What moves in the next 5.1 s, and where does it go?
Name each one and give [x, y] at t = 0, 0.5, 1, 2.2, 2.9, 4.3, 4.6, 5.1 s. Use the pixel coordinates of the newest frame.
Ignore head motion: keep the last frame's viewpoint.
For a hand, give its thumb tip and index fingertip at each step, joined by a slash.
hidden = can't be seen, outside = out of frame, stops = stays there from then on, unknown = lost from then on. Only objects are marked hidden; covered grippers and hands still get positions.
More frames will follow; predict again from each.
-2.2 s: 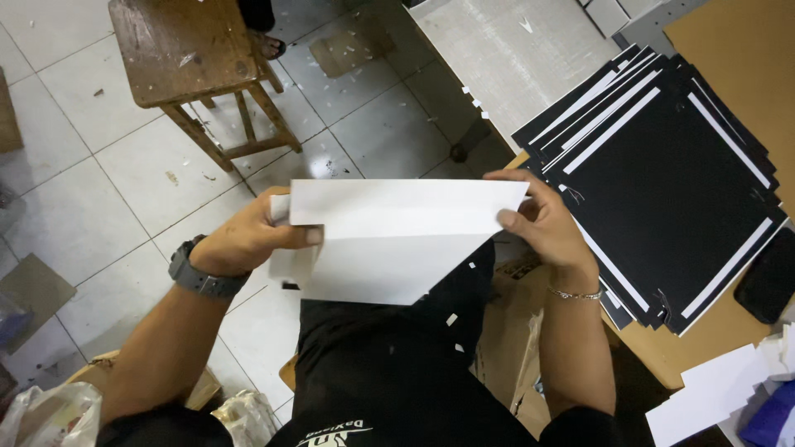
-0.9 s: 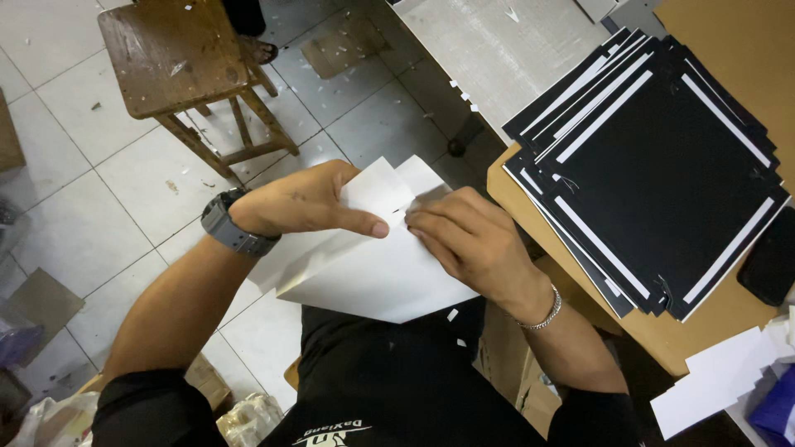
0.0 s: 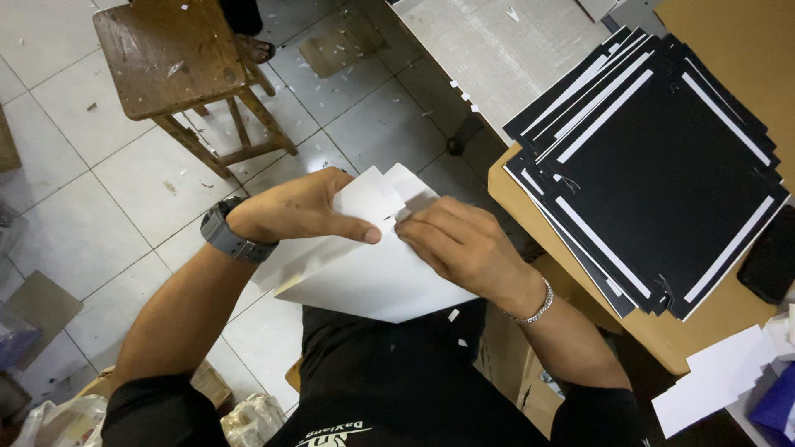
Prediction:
black and white cardboard box blank: [379, 258] [389, 216] [393, 231] [456, 236] [458, 239] [394, 250] [373, 259] [383, 256]
left hand: [391, 240]/[371, 233] [337, 217]/[342, 208] [348, 246]/[365, 235] [358, 274]/[358, 269] [355, 280]/[353, 271] [371, 218]/[378, 211] [373, 212]/[391, 202] [392, 206]/[410, 186]
right hand: [399, 230]/[395, 234] [432, 268]/[457, 274] [396, 211]/[404, 209] [374, 262]/[406, 250] [373, 257]/[409, 256] [418, 209]/[419, 201] [442, 202]/[443, 188] [407, 179]/[411, 179]

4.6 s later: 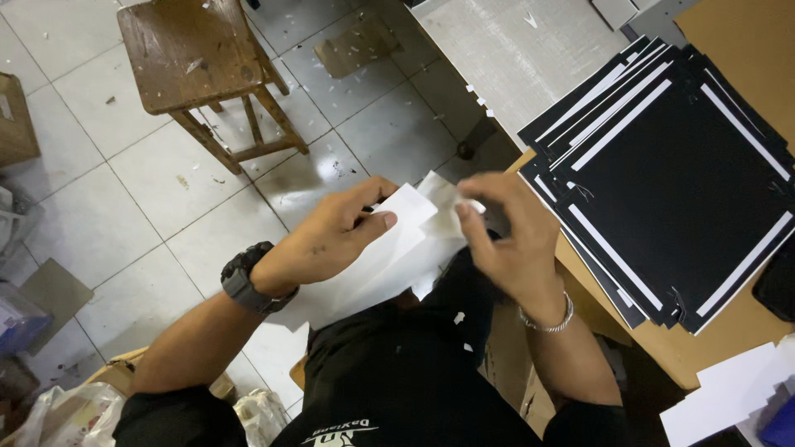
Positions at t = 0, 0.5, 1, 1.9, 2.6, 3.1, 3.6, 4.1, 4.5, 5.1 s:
black and white cardboard box blank: [385, 258] [396, 256] [413, 237] [409, 238] [401, 248] [419, 228] [430, 235] [428, 230] [394, 224] [379, 225]
left hand: [387, 211]/[405, 203] [407, 206]/[425, 187] [402, 216]/[420, 197] [412, 231]/[412, 201] [402, 214]/[415, 210] [418, 221]/[426, 196] [402, 226]/[430, 214] [432, 254]/[441, 230] [389, 251]/[393, 230] [377, 241]/[382, 222]
right hand: [458, 204]/[459, 190] [424, 180]/[428, 179] [429, 178]/[431, 185] [444, 221]/[429, 182] [450, 224]/[437, 218] [446, 210]/[466, 215] [458, 251]/[451, 234] [444, 260]/[457, 238] [412, 252]/[411, 233] [396, 237]/[395, 228]

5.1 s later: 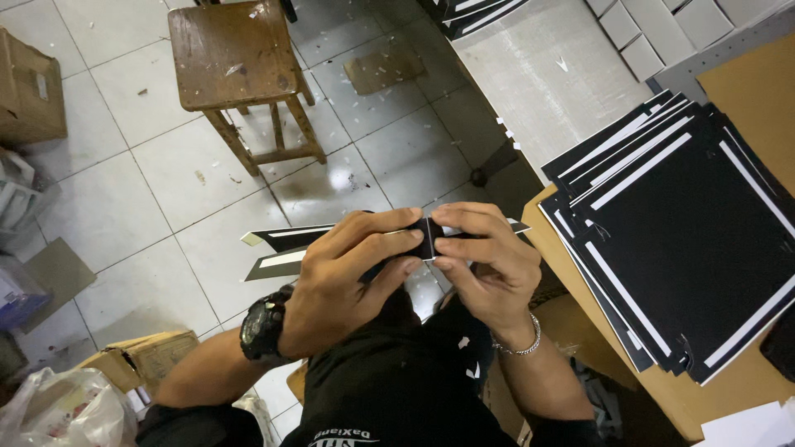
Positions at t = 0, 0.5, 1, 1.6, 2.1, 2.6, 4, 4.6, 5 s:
black and white cardboard box blank: [420, 241] [423, 241] [417, 224] [418, 224] [449, 257] [456, 273] [467, 276] [469, 276] [464, 265]
left hand: [416, 255]/[424, 238] [419, 253]/[427, 236] [421, 221]/[424, 224] [304, 170]/[296, 160] [482, 232]/[496, 202] [490, 230]/[495, 203] [456, 220]/[472, 214] [478, 257]/[465, 232] [472, 259]/[460, 240]
right hand: [434, 254]/[433, 246] [436, 254]/[436, 246] [432, 231]/[433, 223] [532, 229]/[544, 189] [512, 213]/[538, 182] [505, 209]/[503, 204] [487, 213]/[497, 206] [488, 224]/[484, 217] [488, 236]/[472, 228]

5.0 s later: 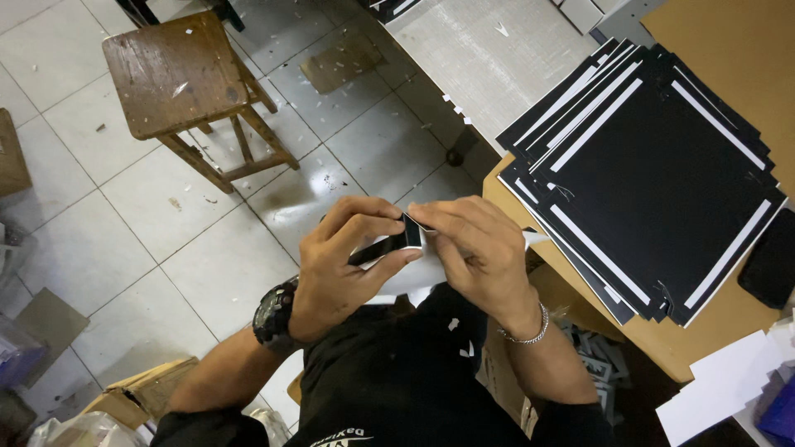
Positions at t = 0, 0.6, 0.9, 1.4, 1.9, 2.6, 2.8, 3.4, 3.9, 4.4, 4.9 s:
black and white cardboard box blank: [410, 255] [407, 254] [408, 253] [406, 256] [399, 278] [368, 260] [367, 252] [402, 271] [394, 273] [392, 267] [383, 240]
left hand: [418, 246]/[401, 230] [418, 257]/[404, 240] [422, 258]/[408, 241] [422, 256]/[404, 240] [418, 264]/[392, 231] [275, 183]/[270, 186] [257, 179]/[257, 181] [339, 209]/[335, 179] [425, 198]/[429, 186] [418, 206]/[426, 191] [369, 189]/[386, 176]
right hand: [430, 221]/[411, 216] [427, 252]/[407, 228] [426, 251]/[409, 230] [411, 254]/[406, 230] [405, 251]/[405, 230] [520, 203]/[523, 143] [509, 221]/[470, 181] [444, 195]/[439, 198] [435, 190]/[436, 186] [433, 187]/[431, 188] [463, 227]/[462, 224]

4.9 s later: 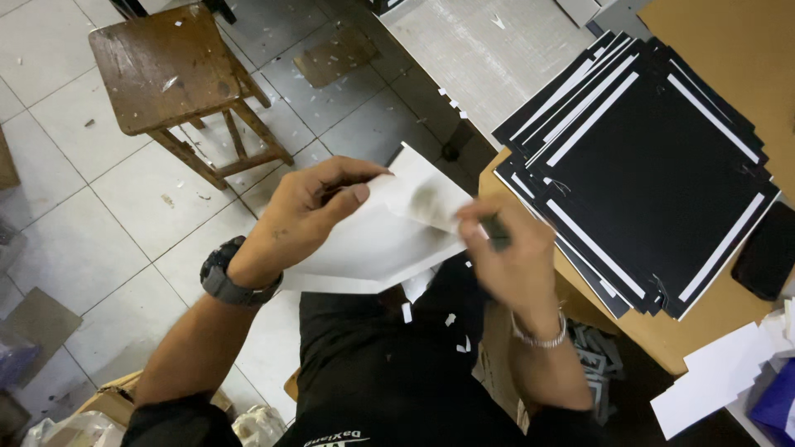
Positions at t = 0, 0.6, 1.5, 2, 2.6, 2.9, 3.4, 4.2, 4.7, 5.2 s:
black and white cardboard box blank: [379, 236] [399, 253] [406, 238] [411, 238] [403, 245] [407, 248] [411, 245] [409, 245] [387, 262] [359, 223]
left hand: [364, 185]/[382, 170] [393, 207]/[404, 193] [396, 212]/[411, 192] [405, 242]/[413, 204] [404, 247]/[400, 211] [410, 257]/[408, 227] [414, 258]/[418, 244] [415, 254]/[419, 246] [352, 192]/[358, 200] [238, 164]/[229, 161]
right hand: [460, 222]/[459, 219] [436, 190]/[430, 184] [408, 214]/[418, 205] [418, 219]/[425, 220] [425, 235]/[414, 219] [420, 242]/[429, 230] [427, 248]/[434, 241] [426, 249]/[432, 243] [395, 226]/[394, 203] [484, 181]/[505, 144]

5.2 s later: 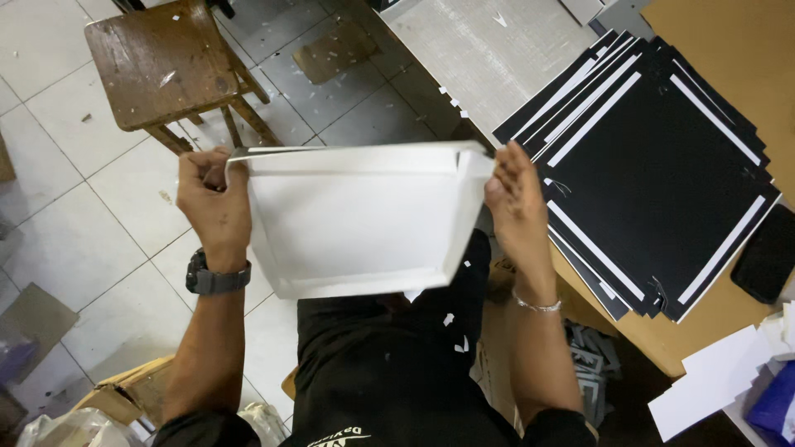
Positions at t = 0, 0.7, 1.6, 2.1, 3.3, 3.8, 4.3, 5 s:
black and white cardboard box blank: [358, 221] [384, 271] [402, 251] [386, 244] [404, 272] [404, 266] [406, 266] [408, 258]
left hand: [235, 160]/[225, 157] [401, 202]/[409, 182] [409, 211]/[422, 188] [357, 177]/[373, 152] [378, 223]/[409, 214] [402, 242]/[398, 210] [417, 256]/[406, 224] [414, 255]/[414, 237]
right hand: [484, 179]/[506, 143] [436, 178]/[444, 173] [426, 191]/[424, 194] [442, 289]/[435, 296] [418, 207]/[412, 202] [422, 215]/[413, 214] [429, 222]/[418, 222] [438, 241]/[414, 227]

